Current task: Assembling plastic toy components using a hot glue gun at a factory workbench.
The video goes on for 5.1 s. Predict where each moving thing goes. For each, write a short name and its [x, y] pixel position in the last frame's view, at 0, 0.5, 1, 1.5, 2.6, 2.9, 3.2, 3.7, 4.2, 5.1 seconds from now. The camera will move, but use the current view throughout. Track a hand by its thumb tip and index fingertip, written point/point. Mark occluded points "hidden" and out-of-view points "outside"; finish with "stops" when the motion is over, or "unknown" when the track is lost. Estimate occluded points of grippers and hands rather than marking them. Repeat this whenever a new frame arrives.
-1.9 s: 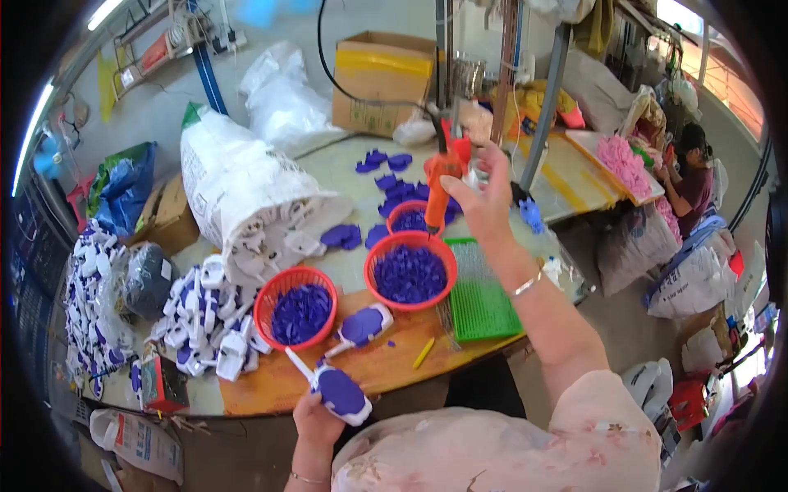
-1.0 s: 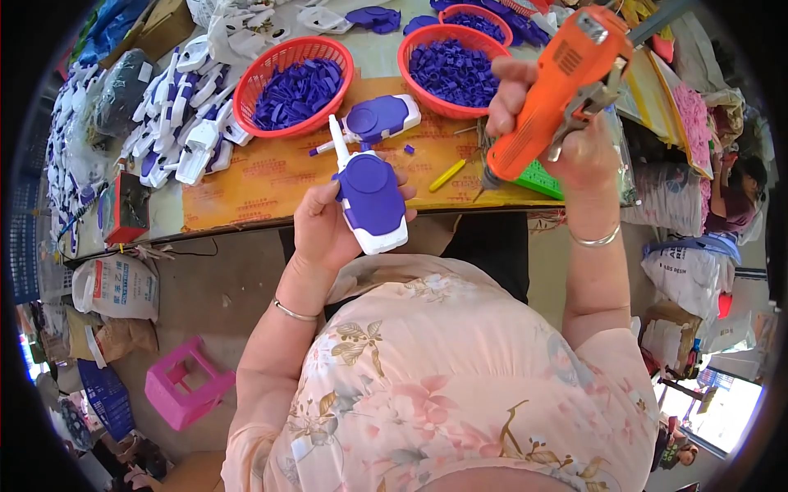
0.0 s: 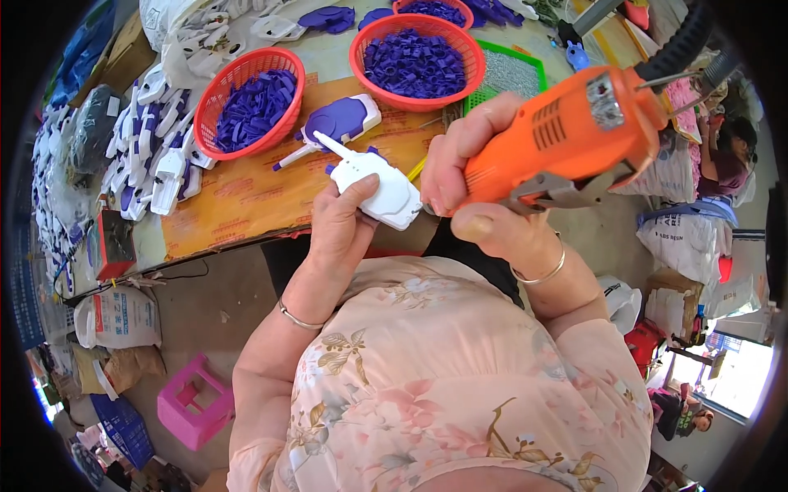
orange electric screwdriver: [560, 138] [538, 136] [539, 123] [535, 128] [506, 0] stops
white toy walkie-talkie body: [376, 188] [375, 188] [373, 185] [374, 185] [362, 183] [360, 185] [354, 189] [343, 193] [361, 192] [362, 188]
white battery cover: [392, 199] [393, 198] [391, 193] [392, 193] [382, 188] [381, 188] [381, 190] [391, 143] stops
green battery pack: hidden hidden hidden hidden hidden hidden [356, 188] [363, 190] [386, 202] [386, 197]
left hand: [373, 176]/[371, 159] [368, 177]/[368, 158] [366, 177]/[359, 157] [368, 179]/[360, 158] [325, 176]/[341, 151] [318, 178]/[334, 152] [309, 177]/[326, 153] [288, 190]/[321, 157] [368, 220]/[342, 167] [365, 214]/[340, 162]
right hand: [425, 234]/[461, 145] [423, 212]/[456, 143] [431, 194]/[460, 131] [436, 207]/[459, 137] [386, 226]/[396, 160] [389, 222]/[387, 168] [401, 219]/[396, 176] [366, 240]/[372, 163] [372, 242]/[356, 165] [370, 234]/[360, 170]

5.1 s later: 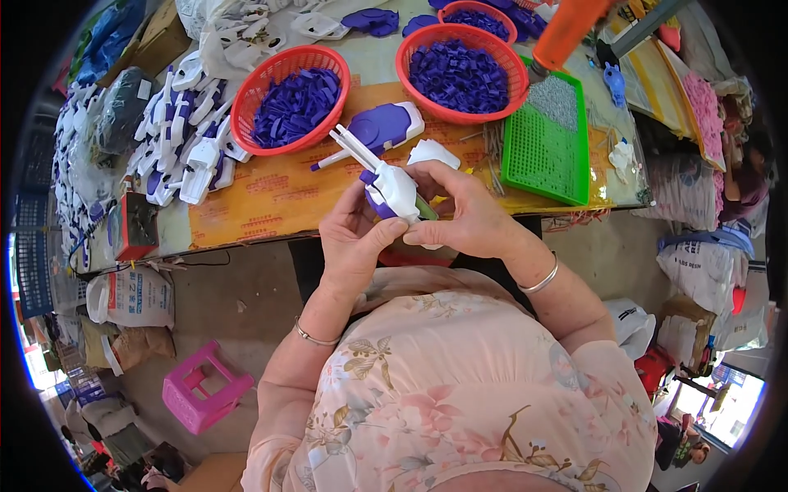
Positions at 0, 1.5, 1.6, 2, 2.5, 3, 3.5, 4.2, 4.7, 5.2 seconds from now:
orange electric screwdriver: [566, 32] [566, 32] [566, 32] [564, 44] [569, 33] [569, 33] [569, 33] [555, 29] [581, 61] [523, 71]
white toy walkie-talkie body: [401, 196] [396, 189] [396, 190] [405, 186] [400, 185] [395, 182] [390, 172] [401, 179] [407, 177] [427, 179]
green battery pack: [425, 207] [428, 174] [426, 174] [437, 177] [432, 167] [421, 165] [449, 201] [460, 187] [458, 191] [486, 194]
left hand: [403, 222]/[380, 168] [377, 189]/[374, 158] [377, 189]/[376, 161] [386, 188]/[384, 157] [389, 188]/[386, 161] [392, 183]/[386, 163] [371, 181]/[359, 151] [381, 183]/[369, 151] [391, 188]/[382, 156] [412, 181]/[408, 153]
right hand: [407, 243]/[400, 178] [460, 192]/[486, 117] [502, 159]/[565, 97] [562, 3]/outside [434, 190]/[438, 174] [438, 186]/[439, 180] [448, 210]/[440, 198] outside [611, 76]/[549, 16] [519, 130]/[485, 73]

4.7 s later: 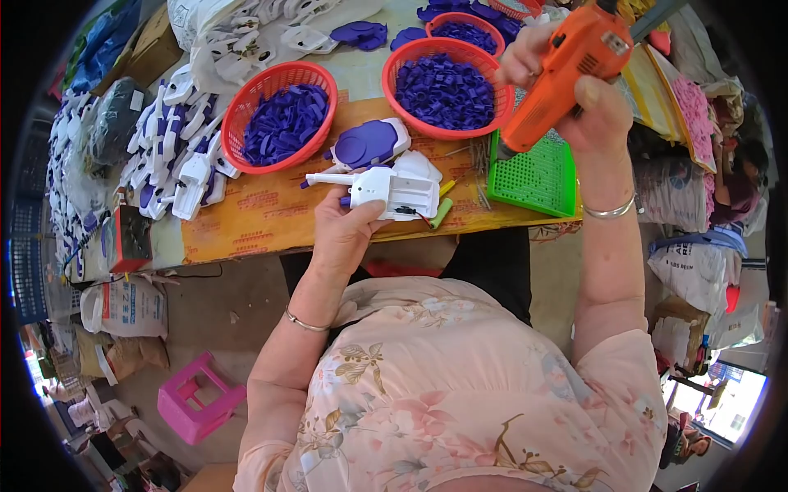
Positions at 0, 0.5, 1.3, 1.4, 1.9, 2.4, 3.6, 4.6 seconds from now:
orange electric screwdriver: [566, 76] [507, 89] [514, 109] [514, 109] [525, 106] [519, 113] [559, 117] [544, 147]
white toy walkie-talkie body: [394, 193] [416, 194] [419, 194] [418, 194] [417, 194] [419, 194] [406, 198] [399, 198]
green battery pack: [441, 213] [461, 216] [463, 214] [462, 215] [462, 215] [463, 216] [437, 226] [437, 226]
left hand: [379, 204]/[370, 172] [399, 197]/[396, 168] [403, 197]/[401, 171] [403, 197]/[401, 171] [401, 196]/[397, 173] [403, 196]/[397, 171] [369, 207]/[358, 196] [398, 232]/[407, 188]
right hand: [596, 94]/[535, 32] [501, 154]/[468, 94] [434, 146]/[463, 120] [434, 145]/[461, 122] [443, 138]/[471, 109] [435, 145]/[466, 121] [468, 148]/[496, 123] [432, 194]/[474, 141]

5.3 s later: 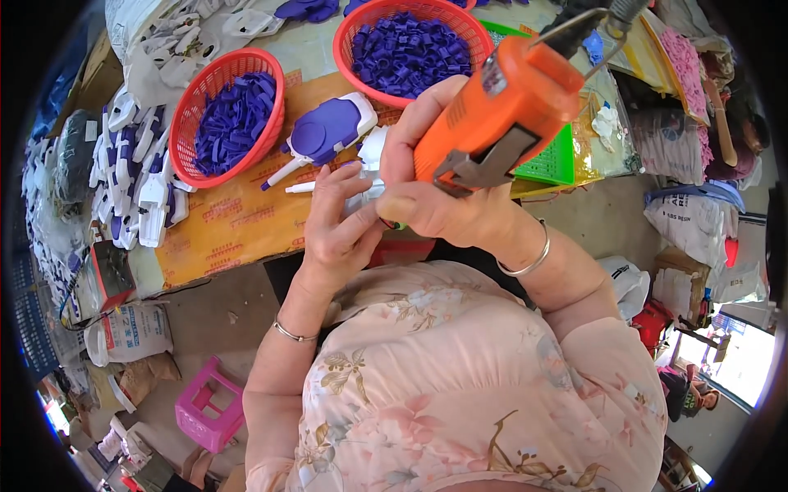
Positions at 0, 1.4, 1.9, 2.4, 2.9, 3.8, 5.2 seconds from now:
orange electric screwdriver: [499, 117] [452, 148] [481, 133] [454, 152] [544, 57] outside outside
white toy walkie-talkie body: [367, 191] [367, 191] [367, 191] [367, 191] [367, 191] [368, 185] [382, 151]
green battery pack: [416, 215] [416, 215] [416, 215] [416, 215] [416, 215] hidden [420, 198]
left hand: [375, 221]/[384, 205] [381, 219]/[385, 202] [382, 215]/[385, 196] [386, 214]/[387, 197] [380, 216]/[371, 173] [333, 232]/[318, 211] [318, 187]/[325, 138]
right hand: [374, 200]/[410, 125] [359, 220]/[366, 135] [364, 225]/[406, 139] [356, 223]/[362, 122] [414, 128]/[453, 61] [384, 211]/[355, 144] [396, 122]/[369, 120]

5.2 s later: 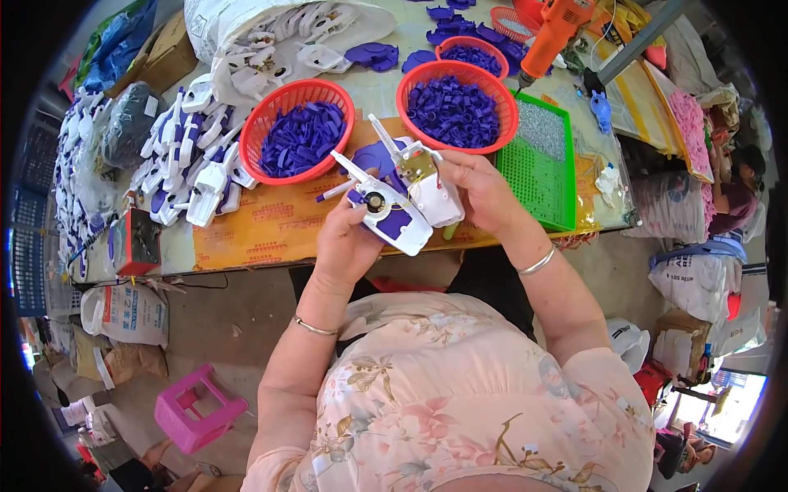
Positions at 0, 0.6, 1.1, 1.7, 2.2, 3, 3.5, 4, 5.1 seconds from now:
white toy walkie-talkie body: [427, 184] [414, 201] [410, 207] [409, 203] [400, 210] [403, 203] [394, 235] [391, 218] [395, 234]
purple and white walkie-talkie front shell: [388, 215] [373, 240] [372, 246] [378, 247] [371, 250] [381, 241] [404, 209] [423, 197] [418, 180]
left hand: [367, 208]/[376, 171] [355, 229]/[362, 204] [352, 237]/[358, 215] [361, 234]/[363, 201] [364, 231]/[362, 202] [353, 225]/[369, 200] [368, 209]/[366, 201] [375, 216]/[363, 201] [383, 210]/[398, 198]
right hand: [439, 166]/[417, 162] [417, 174]/[403, 177] [408, 181]/[401, 188] [410, 178]/[399, 179] [447, 181]/[446, 168] [393, 277]/[394, 217] [442, 208]/[416, 210] [446, 195]/[435, 200] [418, 215]/[412, 198]

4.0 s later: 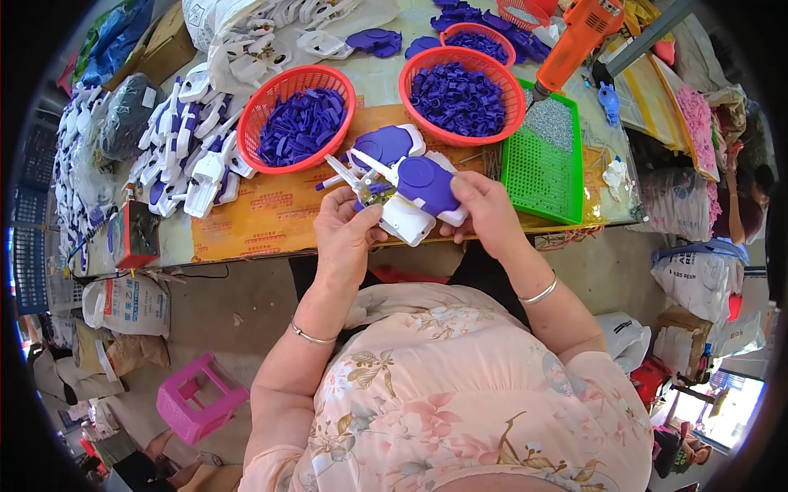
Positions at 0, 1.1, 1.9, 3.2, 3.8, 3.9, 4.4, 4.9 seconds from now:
white toy walkie-talkie body: [394, 207] [398, 224] [403, 225] [399, 226] [398, 230] [399, 230] [405, 235] [408, 235]
purple and white walkie-talkie front shell: [427, 186] [422, 168] [443, 212] [436, 237] [437, 245] [436, 244] [437, 251] [437, 251]
left hand: [377, 205]/[365, 189] [386, 199]/[401, 186] [400, 207]/[411, 188] [397, 213]/[405, 186] [395, 214]/[404, 187] [396, 212]/[405, 185] [403, 212]/[408, 188] [406, 212]/[412, 188]
right hand: [451, 184]/[440, 189] [422, 204]/[415, 187] [417, 169]/[407, 171] [412, 174]/[399, 173] [411, 176]/[398, 172] [413, 173]/[404, 165] [403, 197]/[398, 188] [400, 197]/[397, 190]

